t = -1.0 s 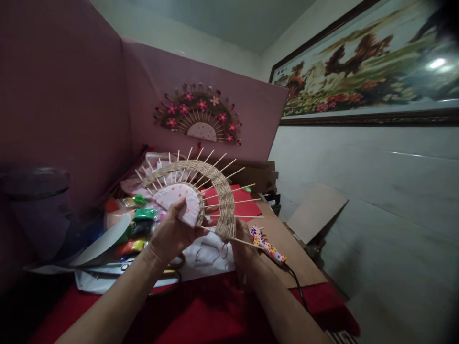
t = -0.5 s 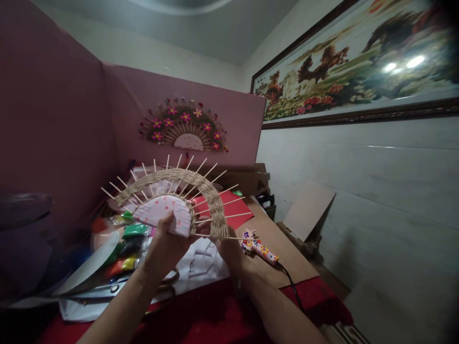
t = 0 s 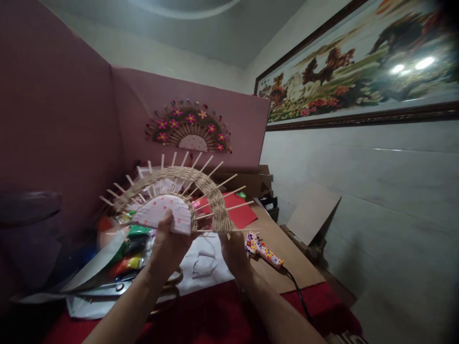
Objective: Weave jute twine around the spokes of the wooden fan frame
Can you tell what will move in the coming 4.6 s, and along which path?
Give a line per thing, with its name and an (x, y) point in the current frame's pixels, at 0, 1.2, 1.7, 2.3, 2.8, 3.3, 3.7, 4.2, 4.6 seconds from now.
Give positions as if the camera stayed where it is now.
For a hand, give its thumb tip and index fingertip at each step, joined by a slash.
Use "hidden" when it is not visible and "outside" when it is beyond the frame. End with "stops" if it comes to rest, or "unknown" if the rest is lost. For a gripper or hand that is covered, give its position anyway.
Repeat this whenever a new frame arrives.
wooden fan frame with woven jute band: (172, 198) (171, 208) (216, 256) (206, 278) (201, 284) (198, 293) (198, 295) (199, 293) (200, 290)
jute twine strand: hidden hidden hidden hidden hidden (183, 232) (179, 232) (176, 227) (177, 224)
left hand: (174, 211)/(186, 200) (202, 227)/(208, 226) unknown
right hand: (219, 226)/(214, 226) (212, 228)/(205, 233) (230, 212)/(221, 225) (213, 232)/(214, 235) (210, 237)/(212, 239) (205, 245)/(208, 246) (205, 246)/(208, 247) (206, 243)/(210, 244) (207, 242)/(211, 244)

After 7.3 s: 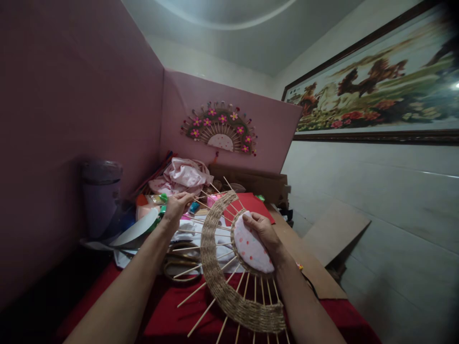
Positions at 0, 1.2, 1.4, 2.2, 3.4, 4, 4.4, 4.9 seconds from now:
wooden fan frame with woven jute band: (233, 254) (235, 249) (236, 247) (238, 245) (237, 245) (238, 243) (240, 242) hidden
jute twine strand: (199, 198) (208, 203) (208, 203) (205, 205) (212, 208) (213, 208) (212, 200) (213, 205)
left hand: (196, 195)/(196, 200) (208, 202)/(205, 205) (207, 201)/(203, 204) (185, 185)/(205, 209) (212, 206)/(212, 210) (215, 208)/(213, 209) (212, 196)/(213, 208) (199, 187)/(215, 207)
right hand: (244, 216)/(245, 222) (249, 212)/(251, 220) (250, 211)/(252, 218) (254, 209)/(253, 216) (252, 210)/(253, 217) (256, 209)/(256, 217) (259, 208)/(258, 216) unknown

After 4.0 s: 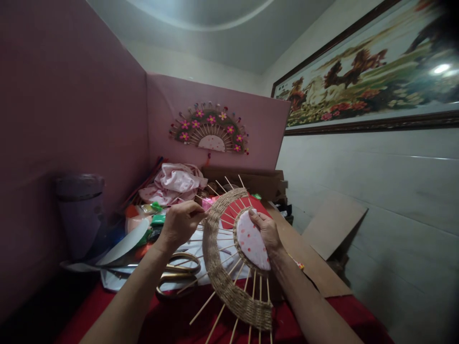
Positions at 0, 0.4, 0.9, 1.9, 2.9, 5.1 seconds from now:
wooden fan frame with woven jute band: (235, 248) (237, 247) hidden hidden (242, 236) (249, 226)
left hand: (207, 213)/(206, 215) (202, 202)/(205, 214) (188, 194)/(208, 213) (205, 211)/(205, 210) (213, 215)/(208, 227) unknown

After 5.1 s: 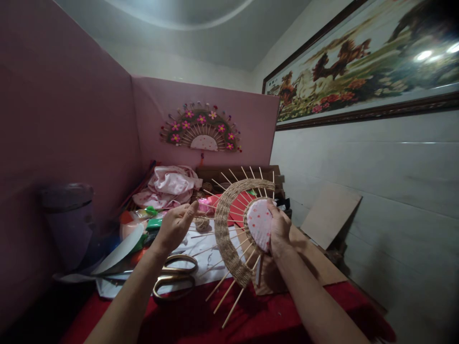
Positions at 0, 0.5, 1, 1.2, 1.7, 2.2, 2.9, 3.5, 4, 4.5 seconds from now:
wooden fan frame with woven jute band: (244, 224) (244, 223) (245, 221) (246, 221) (248, 220) (251, 216) (252, 208) (253, 207) (256, 208) (257, 207)
jute twine strand: hidden (209, 213) (213, 216) (212, 214) (208, 217) (210, 218) (213, 214) (217, 218) (216, 216) (216, 224)
right hand: (268, 201)/(268, 205) (270, 200)/(268, 205) (272, 200)/(270, 204) (271, 201)/(269, 204) (270, 204)/(267, 205) (278, 202)/(273, 204) (284, 200)/(279, 205) (286, 200)/(281, 205) (285, 201)/(279, 205) (284, 203)/(274, 205)

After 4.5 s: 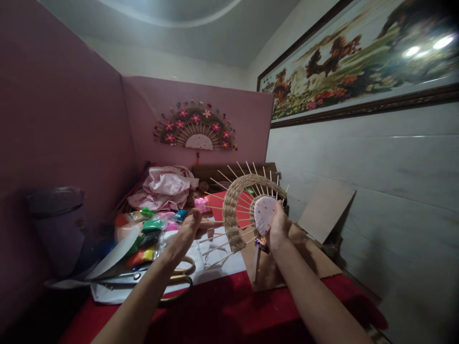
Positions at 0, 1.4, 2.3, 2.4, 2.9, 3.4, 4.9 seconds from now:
wooden fan frame with woven jute band: (253, 204) (266, 197) (267, 197) (267, 197) (267, 195) (258, 191) (263, 190)
jute twine strand: (212, 224) (230, 230) (221, 225) (221, 225) (231, 229) (220, 218) (224, 224)
left hand: (196, 208)/(218, 233) (228, 229)/(221, 253) (215, 216)/(215, 238) (214, 215)/(216, 241) (217, 220)/(231, 247) (217, 215)/(209, 236) (221, 230)/(226, 231)
right hand: (280, 200)/(270, 203) (300, 199)/(291, 202) (296, 200)/(286, 201) (295, 200)/(284, 201) (298, 201)/(286, 201) (276, 193)/(269, 194) (275, 195)/(273, 194)

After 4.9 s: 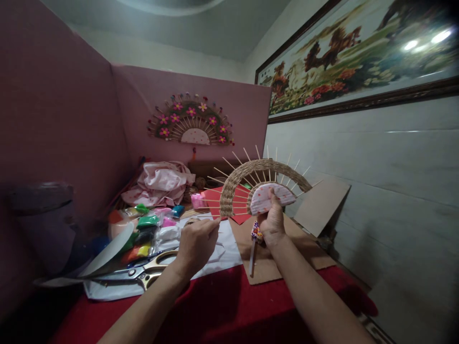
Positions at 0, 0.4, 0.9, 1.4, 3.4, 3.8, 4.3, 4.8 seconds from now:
wooden fan frame with woven jute band: (259, 184) (259, 187) (253, 187) (254, 188) (247, 194) (242, 195) (249, 191) (250, 189)
jute twine strand: (220, 219) (220, 216) (218, 219) (222, 224) (204, 213) (203, 215) (215, 219) (217, 219)
left hand: (216, 226)/(222, 227) (213, 225)/(222, 218) (219, 220)/(221, 218) (227, 230)/(228, 230) (203, 210)/(202, 212) (212, 215)/(209, 219) (220, 220)/(220, 225) (220, 217)/(219, 233)
right hand: (271, 190)/(269, 189) (274, 190)/(268, 190) (266, 191)/(262, 191) (266, 192)/(264, 191) (256, 196)/(257, 193) (252, 198)/(252, 195) (261, 194)/(260, 195) (261, 196)/(261, 194)

